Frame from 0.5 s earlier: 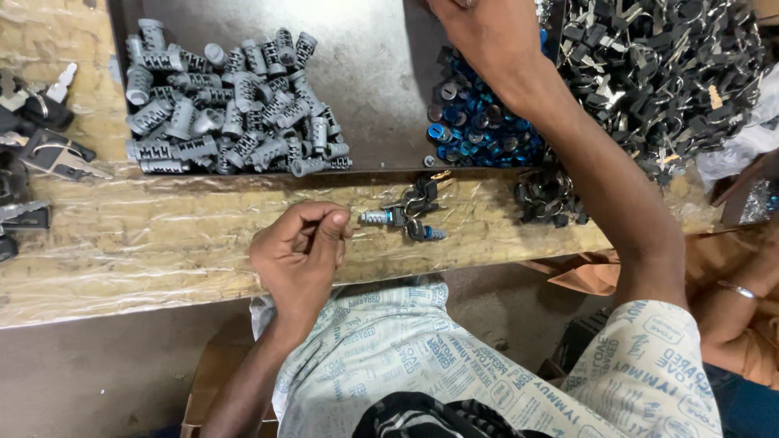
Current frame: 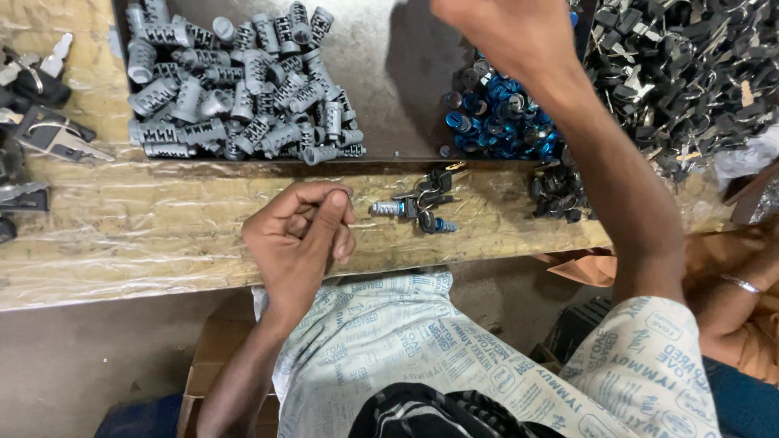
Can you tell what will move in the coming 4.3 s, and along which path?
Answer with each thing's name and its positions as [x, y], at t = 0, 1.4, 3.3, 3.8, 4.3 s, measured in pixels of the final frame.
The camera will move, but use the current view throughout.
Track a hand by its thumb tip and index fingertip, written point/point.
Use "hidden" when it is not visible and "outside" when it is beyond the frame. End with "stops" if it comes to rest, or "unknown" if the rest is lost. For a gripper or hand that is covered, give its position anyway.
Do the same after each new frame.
left hand: [339, 199]/[347, 195] [414, 281]/[413, 282] [336, 206]/[340, 208] stops

